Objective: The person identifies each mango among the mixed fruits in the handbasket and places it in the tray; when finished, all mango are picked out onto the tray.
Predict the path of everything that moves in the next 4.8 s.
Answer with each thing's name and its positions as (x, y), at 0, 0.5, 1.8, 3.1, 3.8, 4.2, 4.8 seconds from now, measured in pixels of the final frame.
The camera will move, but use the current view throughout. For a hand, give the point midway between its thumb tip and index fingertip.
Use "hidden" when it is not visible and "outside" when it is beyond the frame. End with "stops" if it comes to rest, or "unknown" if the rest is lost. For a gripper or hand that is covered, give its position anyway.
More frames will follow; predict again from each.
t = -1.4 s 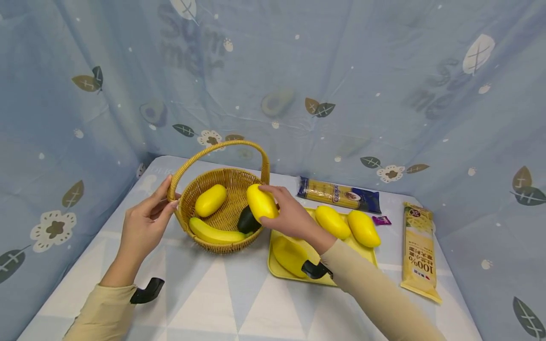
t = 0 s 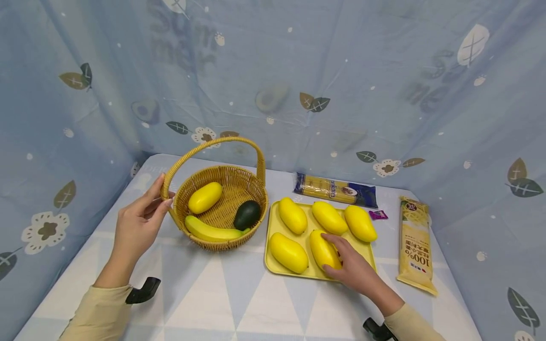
right hand: (319, 251) (321, 249) (256, 205) (200, 194) (199, 203) (198, 205) (202, 200)

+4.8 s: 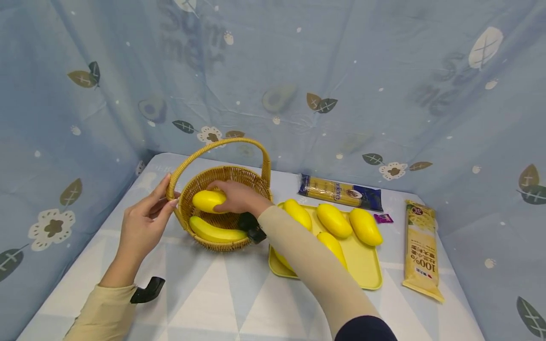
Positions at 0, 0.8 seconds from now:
yellow mango: (211, 201) (252, 205)
right hand: (207, 200) (249, 205)

